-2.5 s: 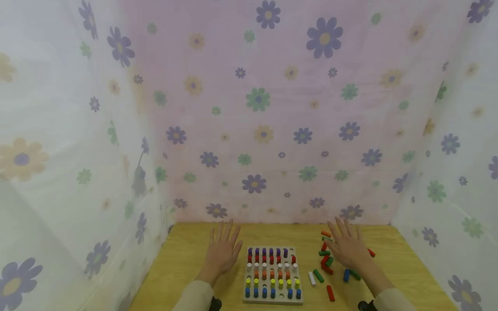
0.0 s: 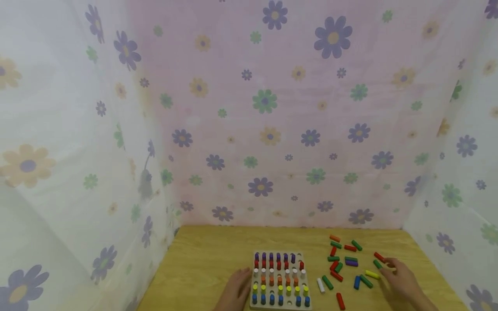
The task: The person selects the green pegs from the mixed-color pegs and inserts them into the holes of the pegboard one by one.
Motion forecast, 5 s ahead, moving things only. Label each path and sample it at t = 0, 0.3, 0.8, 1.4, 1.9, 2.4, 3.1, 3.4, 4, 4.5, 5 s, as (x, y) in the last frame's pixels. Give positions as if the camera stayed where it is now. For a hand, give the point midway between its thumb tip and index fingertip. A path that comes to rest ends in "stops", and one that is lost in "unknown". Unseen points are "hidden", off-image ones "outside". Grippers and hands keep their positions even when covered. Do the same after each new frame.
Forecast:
green cylindrical peg: (378, 265) (378, 265) (378, 265) (378, 265) (379, 265) (377, 261) (364, 251) (354, 246) (337, 245) (326, 245) (312, 244)
right hand: (375, 263) (374, 264) (377, 267) (374, 269) (375, 271) (373, 267) (359, 255) (348, 249) (332, 244) (323, 244) (309, 243)

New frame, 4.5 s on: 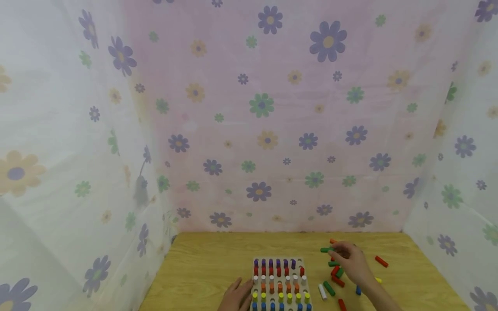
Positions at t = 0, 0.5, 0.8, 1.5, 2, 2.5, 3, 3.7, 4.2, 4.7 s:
green cylindrical peg: (326, 250) (312, 249) (305, 249) (292, 251) (282, 253) (271, 253) (260, 254) (258, 255) stops
right hand: (323, 249) (309, 248) (302, 247) (289, 250) (280, 252) (269, 251) (259, 251) (256, 252) stops

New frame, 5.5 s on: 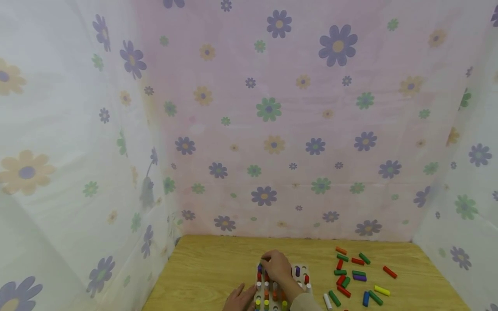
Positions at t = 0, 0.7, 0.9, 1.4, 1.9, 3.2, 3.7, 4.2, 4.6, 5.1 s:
right hand: (256, 260) (254, 260) (254, 260) (255, 259) (259, 259) (280, 271) (297, 272) (320, 268) (338, 264) (352, 258)

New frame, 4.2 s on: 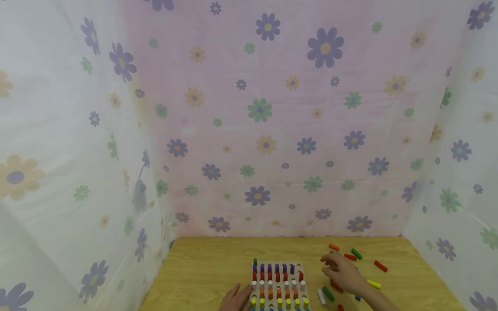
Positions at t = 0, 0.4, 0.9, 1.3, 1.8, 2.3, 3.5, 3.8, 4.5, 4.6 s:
right hand: (314, 265) (330, 260) (344, 254) (351, 253) (354, 253) (356, 255) (356, 259) (355, 261) (357, 256) (355, 256)

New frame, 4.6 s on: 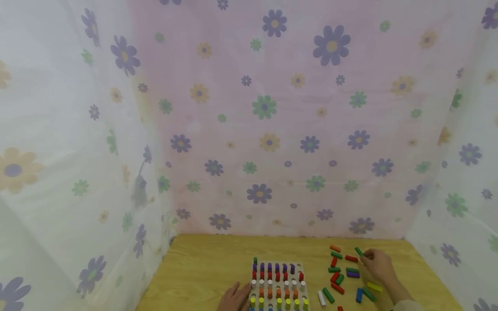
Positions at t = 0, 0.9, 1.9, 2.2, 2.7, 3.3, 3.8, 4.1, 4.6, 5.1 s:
green cylindrical peg: (360, 252) (342, 251) (320, 259) (315, 262) (304, 264) (291, 265) (279, 264) (272, 262) (265, 259) (262, 258)
right hand: (356, 257) (338, 256) (318, 257) (312, 260) (302, 262) (288, 263) (276, 262) (270, 260) (262, 256) (260, 254)

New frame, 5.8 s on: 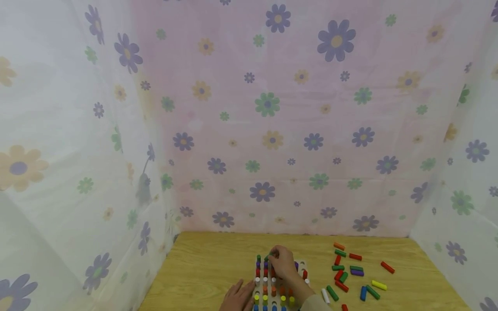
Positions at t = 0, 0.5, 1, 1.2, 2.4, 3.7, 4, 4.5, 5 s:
right hand: (264, 254) (263, 256) (263, 257) (263, 257) (260, 255) (267, 253) (271, 257) (282, 259) (298, 260)

